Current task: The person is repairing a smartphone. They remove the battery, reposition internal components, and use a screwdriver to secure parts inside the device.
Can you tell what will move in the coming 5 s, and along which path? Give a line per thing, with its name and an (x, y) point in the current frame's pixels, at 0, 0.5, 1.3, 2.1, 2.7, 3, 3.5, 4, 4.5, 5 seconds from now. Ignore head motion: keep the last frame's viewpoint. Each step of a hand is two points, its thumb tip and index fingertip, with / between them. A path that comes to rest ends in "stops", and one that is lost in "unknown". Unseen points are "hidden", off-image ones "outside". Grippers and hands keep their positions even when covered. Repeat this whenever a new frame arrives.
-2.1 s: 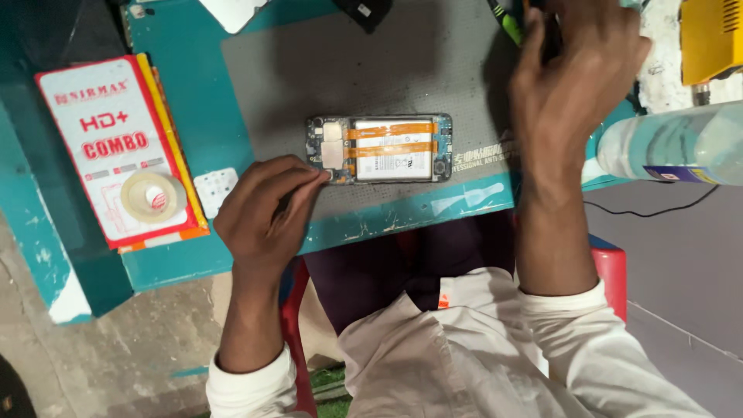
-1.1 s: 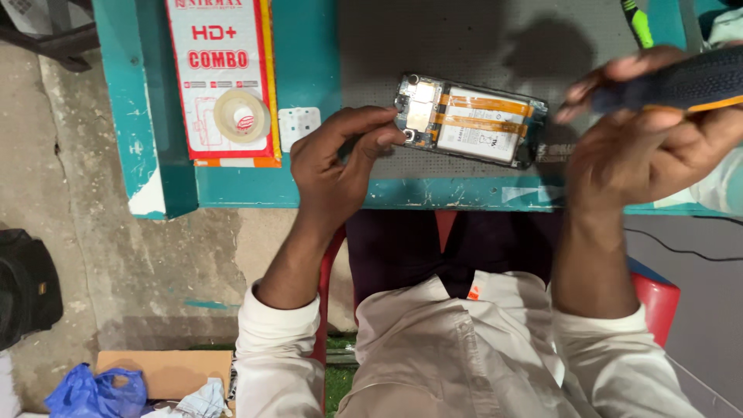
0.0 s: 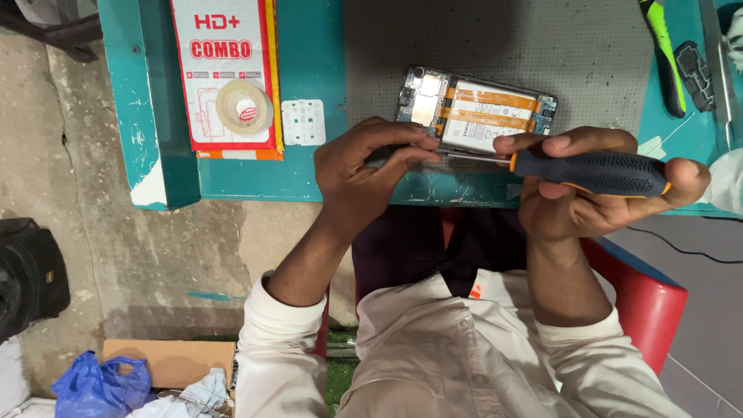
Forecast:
black and orange screwdriver: (562, 170) (551, 175) (538, 158) (511, 46) (496, 51) (480, 50) (455, 54) (438, 60) (439, 61) (447, 46)
left hand: (430, 150)/(420, 133) (439, 154)/(422, 135) (439, 132)/(436, 121) (415, 87)/(445, 42) (419, 83)/(440, 35) (415, 94)/(436, 41) (388, 94)/(402, 47) (411, 100)/(415, 50) (437, 98)/(425, 37) (401, 78)/(401, 33)
right hand: (557, 188)/(675, 154) (547, 185)/(662, 169) (488, 164)/(633, 178) (480, 61)/outside (468, 65)/(541, 8) (458, 75)/(514, 17) (449, 91)/(457, 14) (428, 92)/(449, 23) (428, 98)/(425, 62) (439, 86)/(458, 5)

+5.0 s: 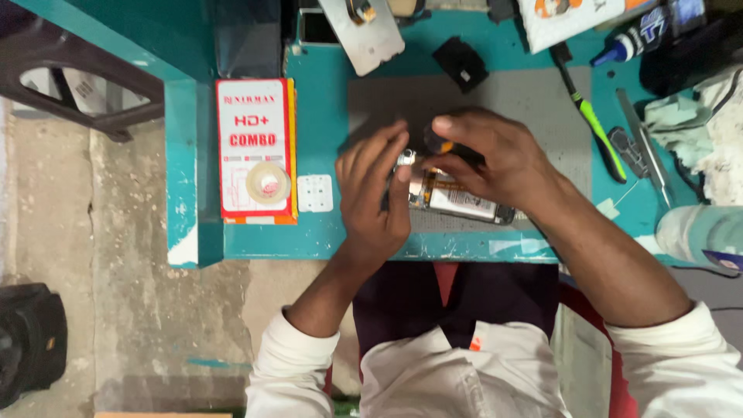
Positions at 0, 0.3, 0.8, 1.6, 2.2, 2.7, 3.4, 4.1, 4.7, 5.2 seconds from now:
black and orange screwdriver: (437, 142) (449, 138) (450, 136) (450, 139) (458, 142) (456, 131) (460, 135) (445, 137) (442, 144) (443, 150)
left hand: (404, 164)/(403, 134) (394, 158)/(397, 133) (391, 158)/(398, 137) (392, 157)/(404, 141) (395, 157)/(405, 142) (404, 160)/(411, 142) (402, 160)/(411, 142) (422, 170)/(427, 139) (423, 171)/(429, 135) (395, 164)/(414, 123)
right hand: (432, 168)/(442, 118) (444, 158)/(454, 116) (437, 167)/(449, 113) (430, 169)/(453, 116) (435, 173)/(456, 122) (447, 163)/(460, 110) (437, 169)/(451, 120) (439, 163)/(451, 118) (435, 163)/(447, 124) (421, 176)/(433, 130)

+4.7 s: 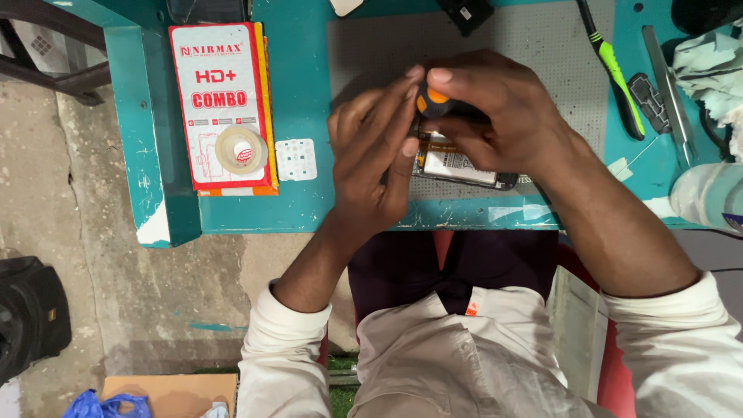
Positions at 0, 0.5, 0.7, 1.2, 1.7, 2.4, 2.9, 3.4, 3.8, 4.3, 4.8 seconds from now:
black and orange screwdriver: (433, 101) (434, 110) (438, 97) (431, 112) (421, 108) (422, 100) (429, 80) (437, 78) stops
left hand: (411, 135)/(417, 91) (380, 127)/(399, 76) (361, 127)/(380, 81) (359, 129)/(374, 86) (371, 124)/(384, 88) (411, 164)/(377, 81) (418, 177)/(390, 89) (419, 181)/(392, 92) (421, 179)/(396, 92) stops
right hand: (427, 124)/(437, 77) (410, 140)/(418, 86) (416, 140)/(432, 78) (425, 136)/(430, 83) (434, 119)/(416, 76) (429, 112)/(428, 68) (431, 96)/(438, 40) (431, 99)/(444, 38) (446, 88)/(457, 50) (425, 98)/(451, 63) (426, 99)/(454, 62)

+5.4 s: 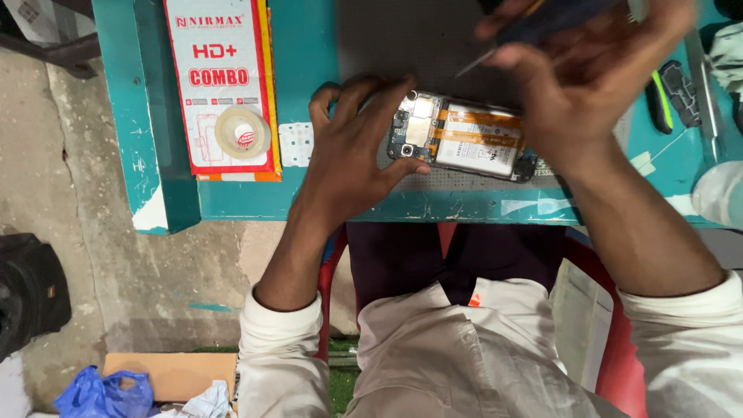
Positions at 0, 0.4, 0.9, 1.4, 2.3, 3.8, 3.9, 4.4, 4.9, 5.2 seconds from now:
black and orange screwdriver: (540, 23) (524, 12) (512, 15) (507, 19) (504, 31) (485, 47) (485, 48) (479, 50) (485, 48) (486, 46)
left hand: (431, 173)/(407, 80) (427, 181)/(414, 84) (425, 185)/(408, 79) (398, 119)/(383, 72) (400, 126)/(381, 81) (397, 113)/(398, 87) (397, 114)/(402, 88) (406, 122)/(419, 93) (420, 189)/(419, 91) (424, 178)/(414, 94)
right hand: (503, 44)/outside (525, 20)/outside (512, 33)/outside (507, 34)/outside (500, 40)/outside (487, 50)/(509, 25) (485, 48)/(507, 28) (491, 40)/(493, 42) (515, 35)/(504, 33) (520, 31)/(503, 39)

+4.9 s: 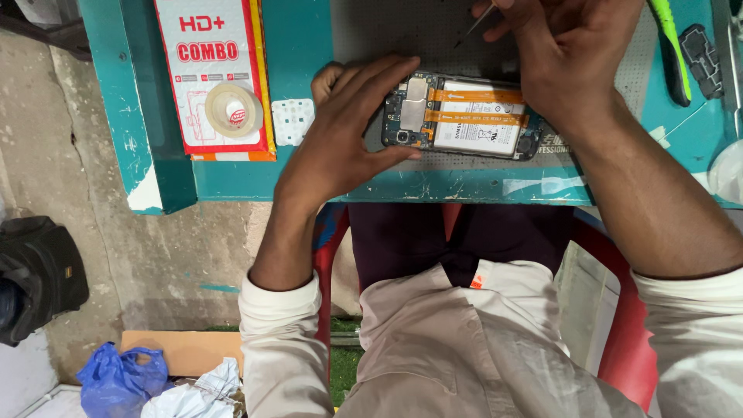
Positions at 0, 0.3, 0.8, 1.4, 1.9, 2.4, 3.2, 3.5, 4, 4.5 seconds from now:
opened smartphone with exposed battery: (462, 116) (463, 104) stops
black and orange screwdriver: (488, 12) (489, 10) (484, 13) (477, 20) (476, 24) (474, 25) (473, 30) stops
left hand: (420, 171)/(416, 63) (425, 158)/(410, 67) (421, 164)/(405, 73) (422, 175)/(412, 151) (424, 174)/(412, 145) (427, 171)/(410, 144) (420, 163)/(408, 150) (416, 159)/(404, 150) (418, 158)/(417, 143) (419, 160)/(420, 137)
right hand: outside outside/(508, 0) outside/(503, 2) outside/(494, 5) outside/(495, 9) outside/(498, 19) (529, 5)/(498, 37) (528, 7)/(498, 36) (524, 6)/(497, 26) (522, 6)/(492, 23)

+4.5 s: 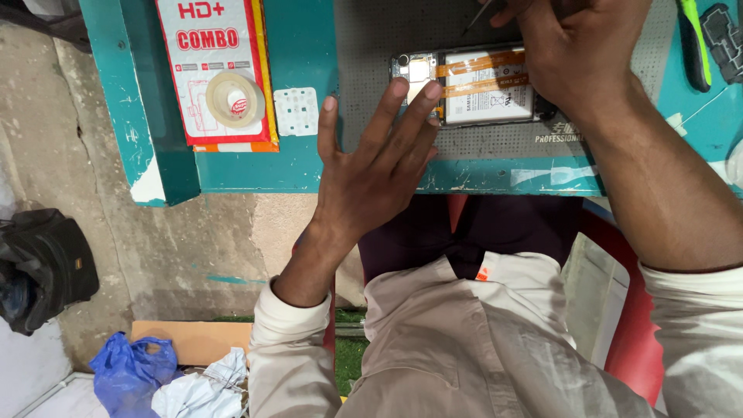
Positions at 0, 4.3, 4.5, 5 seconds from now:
black and orange screwdriver: (481, 12) outside outside outside
left hand: (425, 149)/(427, 125) (479, 137)/(436, 81) (478, 134)/(436, 73) (472, 132)/(429, 68)
right hand: outside/(503, 2) outside outside (496, 48)/outside

